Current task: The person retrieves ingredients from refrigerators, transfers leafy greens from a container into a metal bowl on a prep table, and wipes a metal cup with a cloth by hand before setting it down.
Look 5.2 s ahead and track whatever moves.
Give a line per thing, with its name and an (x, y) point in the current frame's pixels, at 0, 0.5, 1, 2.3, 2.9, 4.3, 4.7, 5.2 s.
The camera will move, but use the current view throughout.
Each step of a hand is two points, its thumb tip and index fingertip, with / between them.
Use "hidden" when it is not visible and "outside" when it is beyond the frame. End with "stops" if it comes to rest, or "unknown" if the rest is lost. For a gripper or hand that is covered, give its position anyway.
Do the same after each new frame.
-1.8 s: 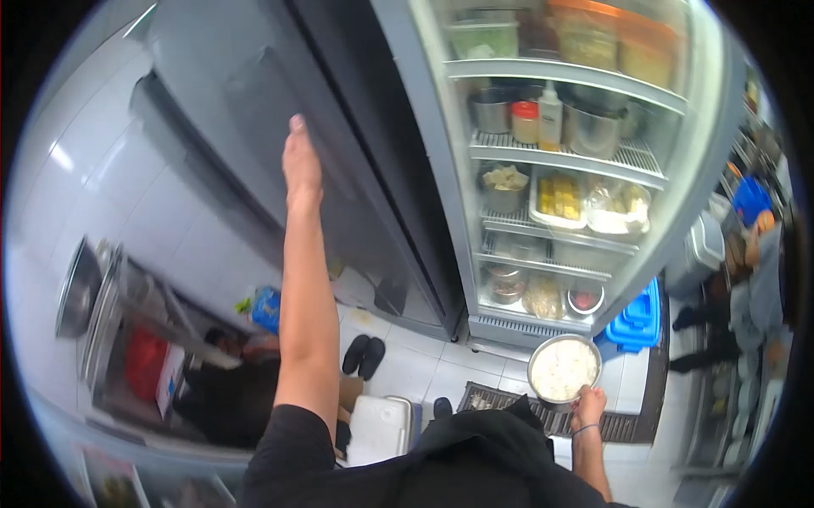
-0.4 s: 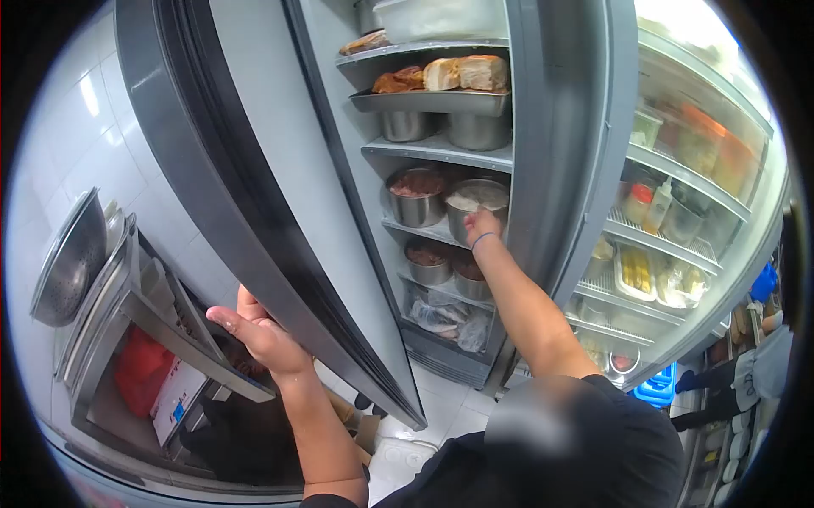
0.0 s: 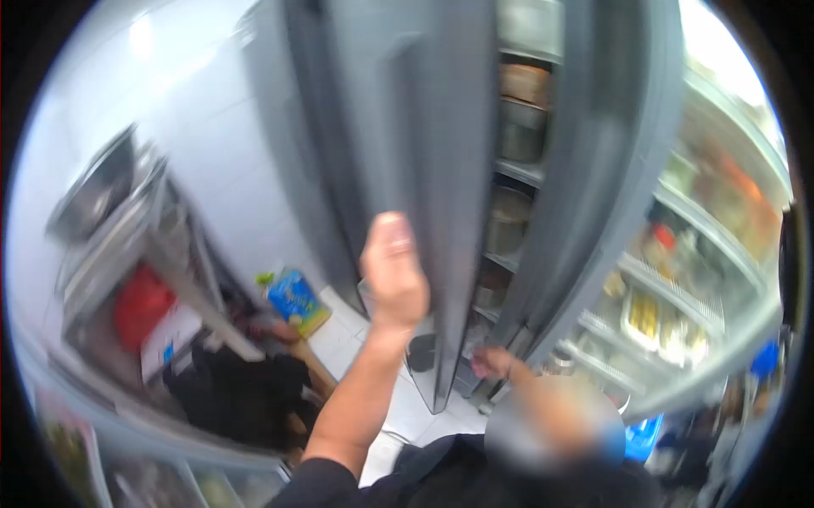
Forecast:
gray refrigerator door: (413, 178) (450, 169) (450, 169) (450, 169) (450, 169) hidden hidden hidden
glass refrigerator door: (146, 472) (146, 472) (146, 472) (146, 472) hidden (155, 426) (86, 456) hidden
left hand: (394, 224)/(409, 222) (486, 395)/(473, 375) outside outside outside (176, 458)/(166, 461) (158, 355)/(127, 366) (260, 443)/(237, 453)
right hand: (474, 352)/(473, 358) (493, 413)/(497, 416) (494, 417)/(490, 413) (337, 449)/(337, 443) (68, 398)/(58, 368) (93, 348)/(91, 335) (152, 343)/(144, 333) (187, 490)/(189, 489)

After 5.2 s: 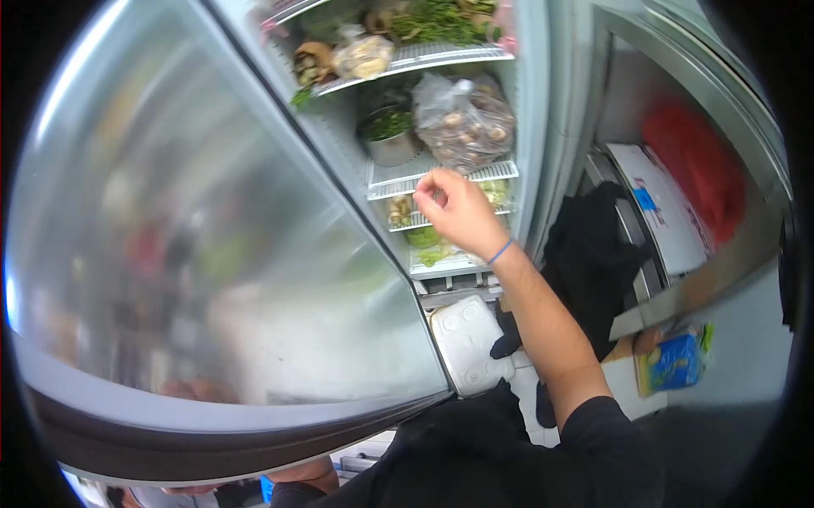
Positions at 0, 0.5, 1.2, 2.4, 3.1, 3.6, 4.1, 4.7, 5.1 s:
glass refrigerator door: (216, 241) (183, 266) (172, 250) (172, 250) (172, 250) (172, 250) (194, 276) (390, 135) (410, 138)
paper-wrapped bundle of greens: (305, 94) (305, 94) (305, 94) (311, 77) (344, 137) (365, 129) (433, 230) (554, 374) (555, 355)
left hand: (149, 465)/(181, 431) (139, 441)/(114, 416) (320, 119)/(303, 104) (316, 100)/(307, 102) (385, 169)/(353, 164) (250, 490)/(185, 457) (173, 504)/(142, 454) (546, 322)/(486, 186) (525, 262)/(520, 183)
right hand: (419, 195)/(424, 195) (326, 93)/(328, 90) (322, 55)/(306, 54) (324, 53)/(311, 56) (326, 103)/(317, 122) (331, 91)/(327, 108) (440, 213)/(424, 222) (554, 372)/(545, 362) (553, 368)/(551, 355)

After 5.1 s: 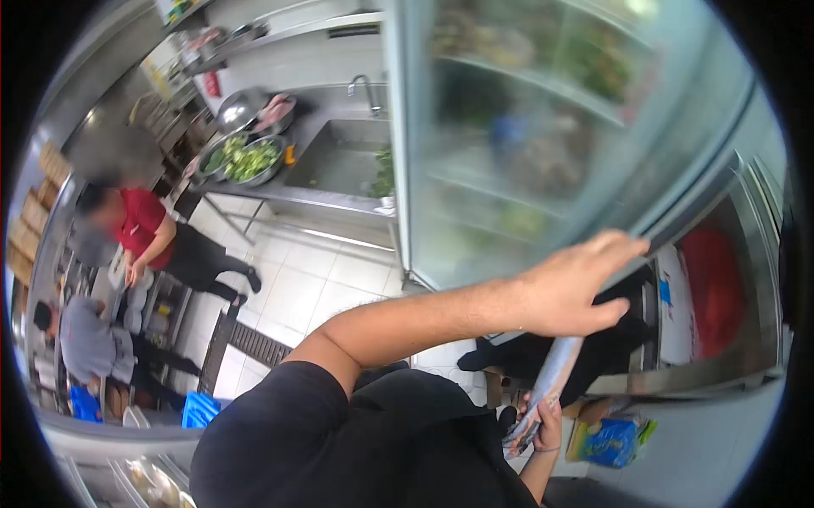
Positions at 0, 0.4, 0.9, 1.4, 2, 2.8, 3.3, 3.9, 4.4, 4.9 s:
glass refrigerator door: (534, 146) (434, 126) (434, 126) hidden hidden hidden hidden hidden hidden hidden
paper-wrapped bundle of greens: (544, 391) (391, 289) (180, 252) (167, 291) (253, 375) (192, 377) (180, 373) (167, 412) (143, 457) (154, 477)
left hand: (615, 308)/(636, 246) (347, 291)/(360, 268) (193, 252)/(194, 251) (178, 292)/(173, 302) (258, 366)/(271, 385) (191, 376)/(203, 389) (181, 374)/(196, 380) (169, 414)/(180, 422) (142, 447)/(154, 459) (153, 471)/(167, 480)
right hand: (540, 402)/(540, 389) (400, 331)/(406, 318) (215, 256)/(210, 245) (236, 207)/(236, 202) (223, 232)/(221, 229) (167, 281)/(183, 278) (129, 320)/(145, 329) (139, 390)/(141, 393) (131, 414)/(133, 412) (127, 447)/(130, 446)

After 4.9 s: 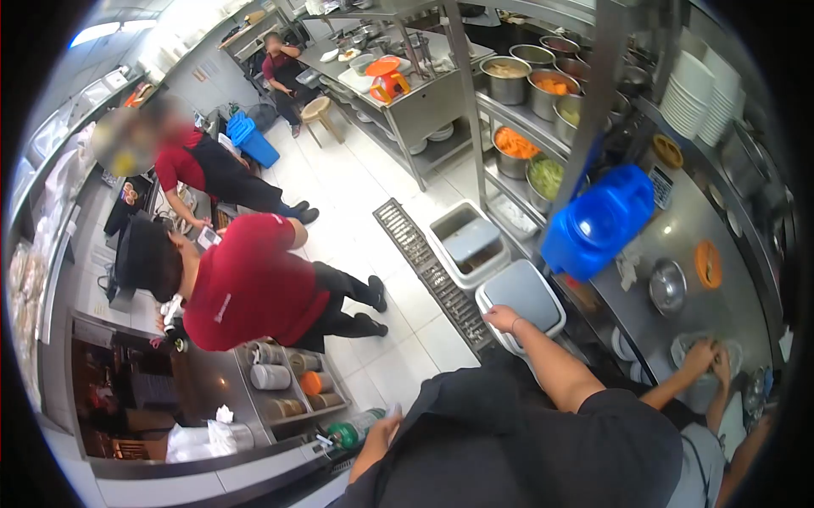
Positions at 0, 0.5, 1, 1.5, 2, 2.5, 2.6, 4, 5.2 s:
paper-wrapped bundle of greens: (392, 417) hidden hidden hidden (311, 122) (340, 59) (341, 58) (327, 47) (327, 47)
clear plastic container of leafy greens: hidden (364, 66) (364, 66) (364, 66) (364, 66) (358, 60) (357, 57) (339, 63) (339, 63)
clear round plastic lid: hidden (363, 63) (363, 63) (363, 63) (363, 63) (356, 57) (355, 53) (335, 44) hidden
left hand: (410, 406)/(394, 413) (364, 322)/(354, 337) (336, 208)/(328, 221) (333, 195)/(326, 213) (320, 116)/(314, 125) (347, 62)/(349, 61) (349, 62)/(351, 60) (329, 52)/(343, 56) (325, 51)/(346, 55)
right hand: (482, 316)/(486, 318) (409, 236)/(415, 240) (360, 137)/(365, 140) (331, 79)/(334, 80) (367, 52)/(373, 52) (364, 49)/(366, 50) (363, 46)/(366, 47) (349, 38)/(349, 43) (329, 53)/(332, 49)

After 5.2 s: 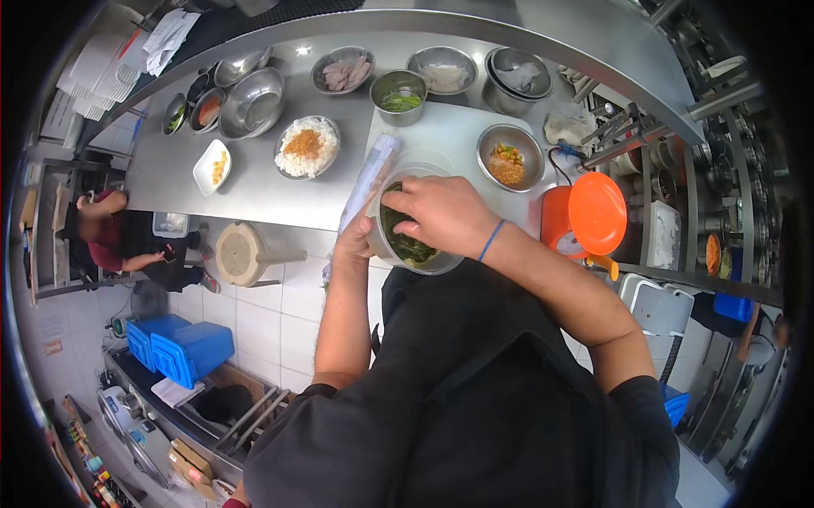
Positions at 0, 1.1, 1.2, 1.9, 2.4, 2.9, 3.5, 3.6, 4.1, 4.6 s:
clear plastic container of leafy greens: (417, 222) (449, 196) (438, 197) (420, 206) (434, 195) (410, 206) (328, 198) (331, 199) (344, 191) (402, 205)
clear round plastic lid: hidden (497, 226) (497, 226) (497, 226) (497, 226) (497, 226) (497, 226) (497, 226) (448, 228) (435, 187)
pinch of leafy greens: hidden (463, 162) (492, 144) (509, 154) (492, 143) (509, 156) stops
left hand: (364, 222)/(397, 177) (408, 195)/(438, 159) (396, 196)/(429, 162) (375, 209)/(402, 171) (393, 196)/(426, 167) (361, 209)/(403, 175) (277, 225)/(313, 177) (280, 223)/(316, 179) (290, 214)/(330, 170) (348, 216)/(391, 161)
right hand: (406, 229)/(394, 203) (487, 173)/(482, 160) (510, 155)/(508, 143) (524, 158)/(524, 144) (493, 154)/(486, 136) (437, 199)/(420, 188) (434, 235)/(430, 215) (436, 242)/(432, 223) (443, 241)/(444, 236) (488, 163)/(493, 166)

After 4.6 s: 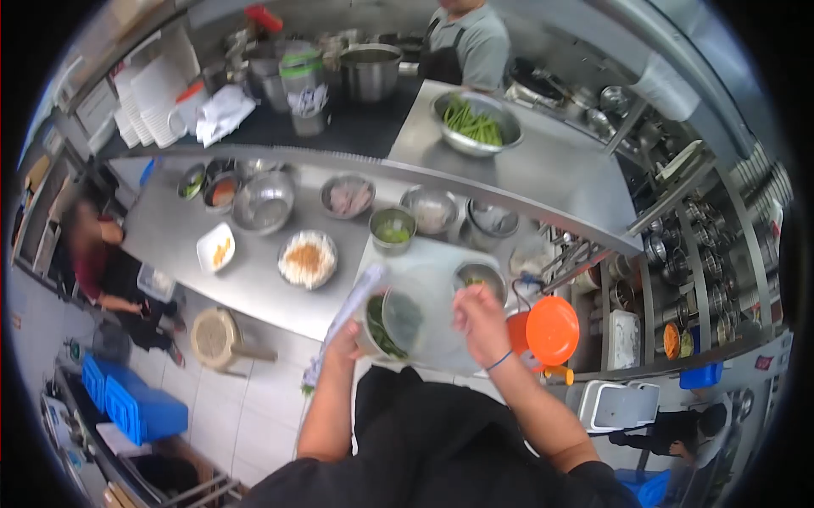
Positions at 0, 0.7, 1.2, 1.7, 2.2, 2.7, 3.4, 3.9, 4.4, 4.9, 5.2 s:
paper-wrapped bundle of greens: (343, 323) (343, 323) (343, 323) (359, 303) (345, 313) (327, 299) (319, 299) (319, 299) (319, 299) hidden hidden
clear plastic container of leafy greens: (390, 324) (450, 336) (452, 341) (623, 173) (589, 157) stops
clear round plastic lid: (426, 311) (458, 335) (449, 336) (632, 166) (599, 143) stops
metal cup with green vegetables: (392, 230) (392, 230) (392, 230) (392, 230) (392, 230) (392, 230) (392, 230) (422, 259) (522, 313) (592, 344) (599, 355)
left hand: (352, 326)/(386, 287) (419, 333)/(434, 297) (429, 311)/(438, 299) (380, 303)/(357, 277) (357, 317)/(343, 303) (338, 301)/(320, 284) (371, 247)/(358, 243) (404, 258)/(397, 264) (536, 320)/(534, 314) (629, 357)/(626, 353) (631, 357)/(629, 353)
right hand: (462, 295)/(466, 297) (482, 320)/(463, 312) (465, 331)/(474, 300) (656, 192)/(640, 184) (627, 240)/(624, 231) (500, 309)/(503, 296) (454, 312)/(462, 299) (440, 276)/(445, 256) (527, 344)/(528, 336) (606, 368)/(609, 357) (605, 378)/(603, 377)

